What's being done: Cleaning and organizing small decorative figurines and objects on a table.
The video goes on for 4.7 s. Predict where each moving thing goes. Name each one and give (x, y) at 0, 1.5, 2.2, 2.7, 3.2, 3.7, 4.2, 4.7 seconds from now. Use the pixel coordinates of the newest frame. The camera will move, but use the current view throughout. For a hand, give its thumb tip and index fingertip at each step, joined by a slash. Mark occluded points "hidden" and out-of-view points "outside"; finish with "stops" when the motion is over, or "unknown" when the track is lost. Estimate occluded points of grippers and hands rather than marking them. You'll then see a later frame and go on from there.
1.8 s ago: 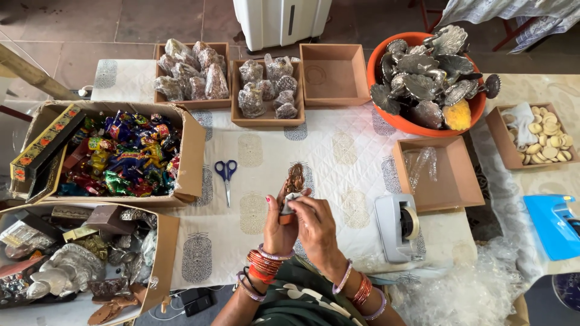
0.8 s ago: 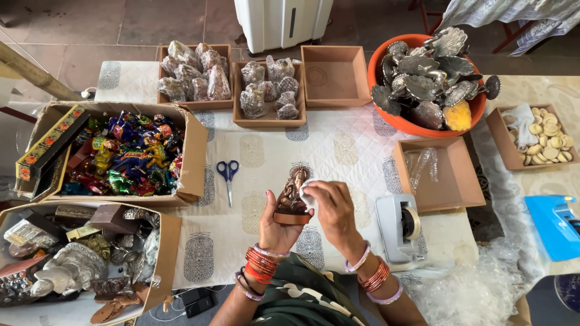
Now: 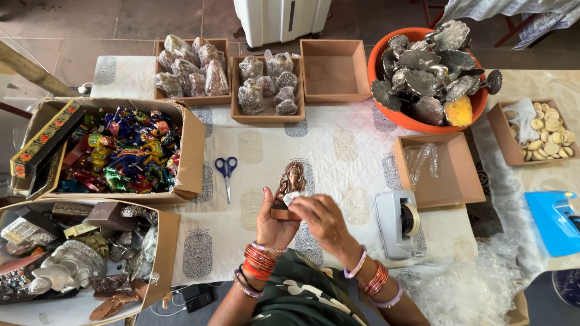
white cleaning cloth: (293, 198) (302, 204) (288, 209) (289, 210) (292, 205) (290, 202) (291, 204) (307, 198)
left hand: (263, 190)/(292, 187) (271, 191)/(298, 187) (267, 191)/(307, 188) (262, 192)/(299, 185) (263, 191)/(298, 182) (269, 191)/(303, 184) (264, 191)/(295, 180) (274, 195)/(285, 175)
right hand: (301, 210)/(293, 202) (307, 210)/(304, 200) (298, 217)/(290, 208) (295, 216)/(290, 207) (295, 216)/(289, 208) (292, 216)/(284, 208) (293, 216)/(287, 206) (314, 203)/(312, 195)

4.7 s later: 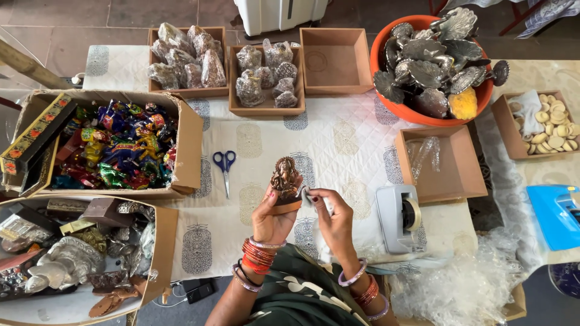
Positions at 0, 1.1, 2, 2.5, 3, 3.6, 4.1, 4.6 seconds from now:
copper-colored deity figurine: (285, 185) (281, 187) (281, 189) (279, 191) (295, 200) (301, 205) stops
white cleaning cloth: (307, 195) (288, 208) (285, 214) (286, 214) (298, 191) (304, 183) stops
left hand: (273, 192)/(285, 171) (262, 189)/(289, 167) (253, 187)/(289, 167) (254, 189)/(286, 167) (276, 192)/(301, 185) (280, 190)/(315, 193) (275, 191)/(310, 193) (275, 190)/(309, 189)
right hand: (314, 200)/(312, 192) (294, 219)/(288, 210) (289, 226)/(284, 217) (295, 225)/(286, 218) (304, 196)/(297, 187) (311, 194)/(305, 185) (308, 196)/(302, 185) (310, 191)/(307, 182)

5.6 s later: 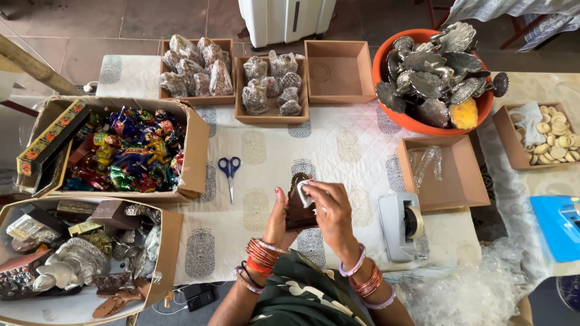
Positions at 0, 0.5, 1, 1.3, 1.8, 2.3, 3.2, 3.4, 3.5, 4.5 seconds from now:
copper-colored deity figurine: (299, 204) (304, 207) (304, 210) (297, 193) (293, 197) (292, 195) (294, 200) (291, 194) (301, 208) (294, 199)
white cleaning cloth: (305, 192) (307, 185) (306, 187) (291, 212) (290, 220) (287, 222) (293, 198) (288, 215) (305, 191) (305, 201)
left hand: (276, 190)/(308, 190) (285, 194)/(316, 196) (282, 195)/(315, 194) (270, 202)/(293, 210) (265, 190)/(303, 180) (263, 187)/(300, 177) (268, 192)/(305, 189) (264, 188)/(300, 177) (275, 194)/(309, 190) (270, 186)/(303, 175)
right hand: (311, 195)/(305, 186) (316, 190)/(309, 180) (312, 194)/(308, 184) (298, 217)/(292, 210) (295, 224)/(288, 218) (296, 227)/(289, 222) (297, 209)/(294, 201) (294, 221)/(288, 213) (309, 199)/(305, 190) (310, 209)/(305, 201)

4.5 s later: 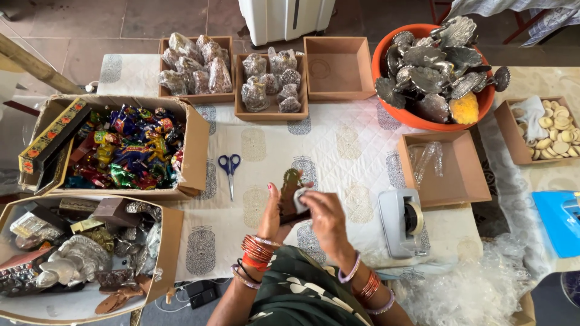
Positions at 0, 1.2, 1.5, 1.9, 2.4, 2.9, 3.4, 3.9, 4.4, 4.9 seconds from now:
copper-colored deity figurine: (292, 197) (289, 190) (284, 192) (289, 190) (291, 189) (282, 186) stops
white cleaning cloth: (303, 199) (292, 204) (312, 200) (303, 209) (311, 205) (310, 205) (311, 202) (301, 215) (297, 224) (299, 215)
left hand: (267, 184)/(300, 173) (261, 184)/(293, 168) (251, 185)/(282, 164) (256, 186)/(291, 162) (264, 187)/(294, 163) (254, 188)/(279, 160) (258, 190)/(285, 160) (257, 187)/(281, 159) stops
right hand: (308, 206)/(303, 199) (298, 217)/(294, 208) (318, 205)/(313, 196) (315, 213)/(308, 207) (310, 202)/(314, 190) (305, 210)/(305, 194) (313, 204)/(309, 191) (300, 214)/(298, 206) (295, 223)/(292, 215) (300, 218)/(294, 207)

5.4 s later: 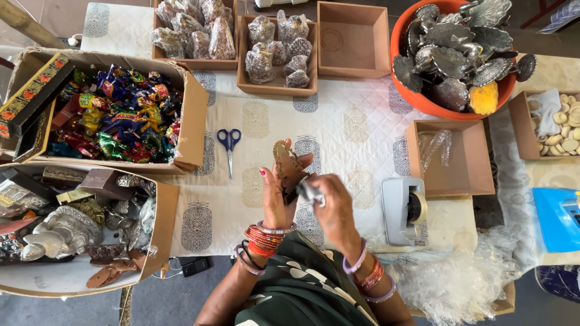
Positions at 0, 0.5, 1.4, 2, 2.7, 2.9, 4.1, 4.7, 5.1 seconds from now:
copper-colored deity figurine: (289, 171) (291, 172) (284, 171) (280, 174) (292, 175) (293, 182) (303, 182) (296, 192) (295, 185)
white cleaning cloth: (311, 192) (315, 189) (322, 215) (324, 195) (314, 192) (306, 187) (303, 192) (305, 183) (306, 185)
left hand: (259, 170)/(287, 143) (262, 170)/(292, 144) (264, 162)/(285, 144) (274, 166)/(270, 168) (289, 167)/(284, 164) (281, 169)/(294, 168) (295, 184)/(305, 179) (293, 181)/(300, 181) (290, 177)/(296, 175)
right hand: (310, 193)/(307, 185) (316, 189)/(314, 181) (317, 202)/(318, 194) (325, 197)/(325, 184) (314, 199)/(309, 186) (315, 208)/(308, 186) (308, 208)/(297, 201) (319, 201)/(304, 195) (314, 206)/(301, 198)

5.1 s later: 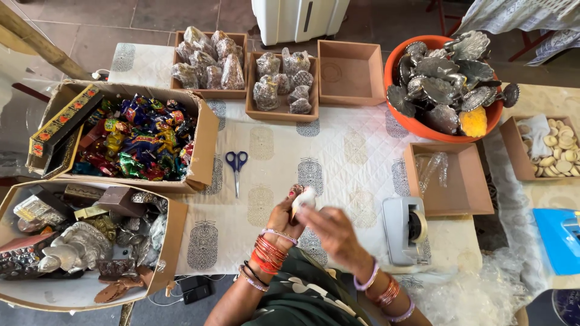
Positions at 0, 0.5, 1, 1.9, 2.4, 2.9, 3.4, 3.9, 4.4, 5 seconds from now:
copper-colored deity figurine: (296, 201) (300, 185) (293, 184) (287, 183) (301, 190) (310, 191) (309, 193) (308, 196) (309, 198) (296, 199)
white cleaning cloth: (305, 199) (295, 211) (304, 200) (296, 207) (305, 208) (310, 207) (315, 199) (313, 203) (307, 219) (328, 209)
left hand: (291, 194)/(297, 192) (264, 183)/(297, 169) (258, 183)/(297, 167) (276, 186)/(285, 167) (291, 192)/(305, 172) (307, 196)/(317, 175) (309, 198)/(319, 178) (305, 198)/(316, 181) (310, 202)/(311, 179) (285, 198)/(297, 192)
right hand: (313, 221)/(301, 212) (309, 230)/(295, 223) (319, 219)/(305, 206) (301, 234)/(295, 223) (313, 226)/(304, 216) (320, 221)/(307, 211) (327, 211)/(314, 200) (328, 211)/(315, 200) (317, 229)/(304, 218) (320, 225)/(317, 217)

